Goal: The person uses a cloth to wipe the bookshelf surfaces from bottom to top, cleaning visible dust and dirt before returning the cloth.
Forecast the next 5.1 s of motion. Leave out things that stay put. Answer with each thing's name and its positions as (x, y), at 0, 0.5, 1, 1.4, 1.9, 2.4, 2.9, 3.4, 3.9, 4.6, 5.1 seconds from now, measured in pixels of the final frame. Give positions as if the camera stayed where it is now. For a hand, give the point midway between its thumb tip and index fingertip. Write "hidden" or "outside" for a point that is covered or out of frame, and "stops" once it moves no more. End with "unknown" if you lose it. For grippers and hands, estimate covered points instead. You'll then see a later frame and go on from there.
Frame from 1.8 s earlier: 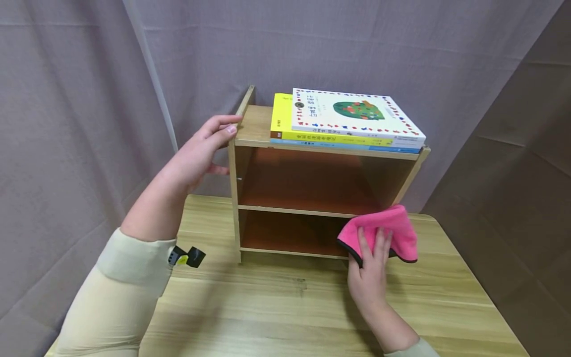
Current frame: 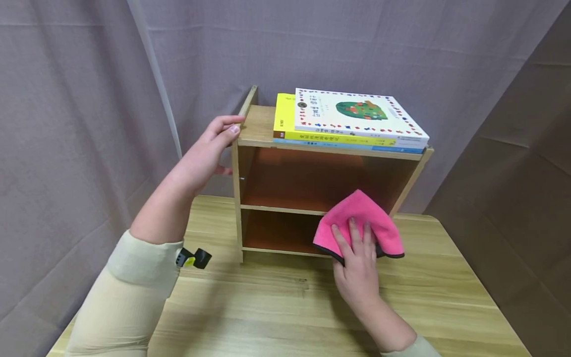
pink cleaning cloth: (359, 226) (351, 224) (344, 222) (340, 221) (334, 220) (327, 219) (317, 217) (306, 216) (298, 216) (283, 215) (272, 213)
right hand: (347, 243) (339, 242) (333, 240) (328, 239) (322, 239) (315, 240) (307, 238) (295, 237) (288, 236) (273, 234) (264, 234)

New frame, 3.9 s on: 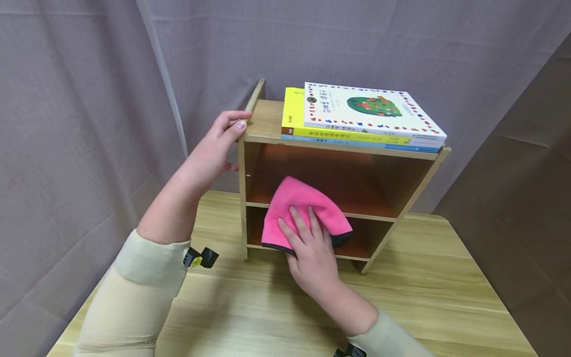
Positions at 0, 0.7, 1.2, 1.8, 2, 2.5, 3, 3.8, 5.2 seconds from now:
pink cleaning cloth: (304, 214) (290, 213) (278, 211) (268, 212) (265, 212) (262, 215) (259, 221) (254, 230) (260, 248)
right hand: (294, 235) (279, 233) (269, 233) (258, 233) (256, 233) (254, 235) (252, 238) (253, 246) (260, 261)

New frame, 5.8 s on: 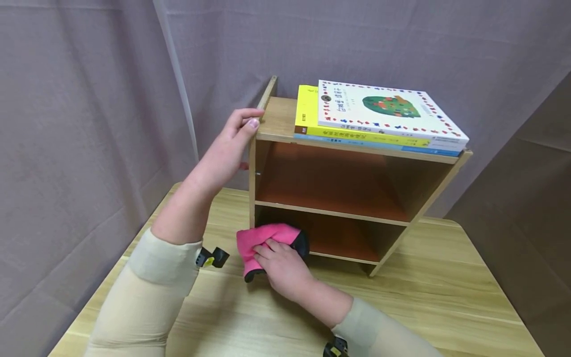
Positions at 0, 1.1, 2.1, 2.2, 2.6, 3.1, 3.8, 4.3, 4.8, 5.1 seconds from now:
pink cleaning cloth: (269, 247) (294, 255) (354, 209) (361, 202) (376, 185) (375, 179) (385, 176) (394, 178) stops
right hand: (271, 258) (297, 269) (354, 227) (358, 221) (377, 207) (381, 202) (407, 192) (406, 197) (405, 198) (401, 194)

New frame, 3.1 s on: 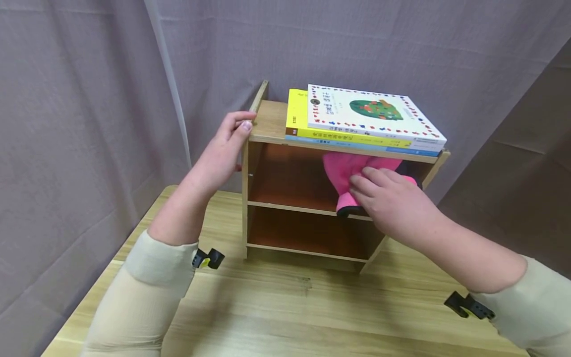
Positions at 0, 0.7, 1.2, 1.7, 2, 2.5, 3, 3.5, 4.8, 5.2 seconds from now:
pink cleaning cloth: (362, 178) (372, 175) (380, 178) (382, 177) (381, 177) (376, 180) (367, 186) (363, 190) (336, 192) (325, 191)
right hand: (368, 200) (392, 191) (391, 195) (390, 196) (387, 192) (382, 197) (367, 208) (354, 207) (327, 207) (315, 206)

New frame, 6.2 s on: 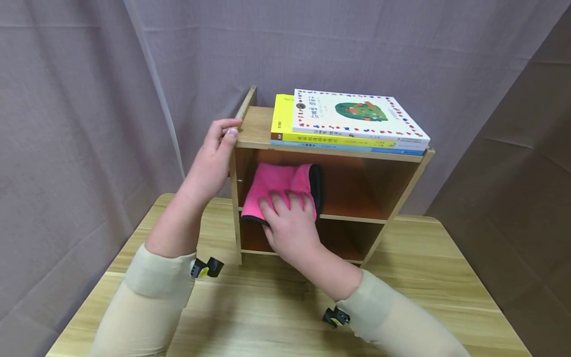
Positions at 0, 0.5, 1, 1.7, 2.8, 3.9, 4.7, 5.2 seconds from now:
pink cleaning cloth: (283, 191) (272, 190) (273, 190) (280, 180) (255, 173) (248, 176) (258, 184) (257, 187)
right hand: (274, 208) (261, 207) (263, 205) (272, 192) (262, 163) (260, 183) (262, 201) (248, 213)

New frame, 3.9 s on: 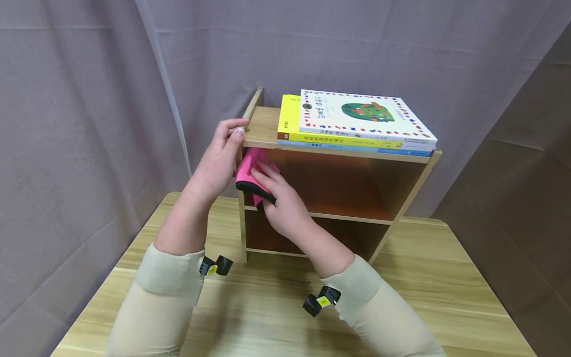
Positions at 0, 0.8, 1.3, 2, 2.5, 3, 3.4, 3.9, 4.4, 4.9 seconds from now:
pink cleaning cloth: (254, 176) (264, 183) (263, 186) (266, 184) (279, 184) (299, 189) (320, 195) (355, 210) (402, 220) (452, 202)
right hand: (266, 182) (268, 200) (254, 212) (262, 209) (276, 209) (297, 215) (318, 224) (351, 238) (398, 245) (441, 222)

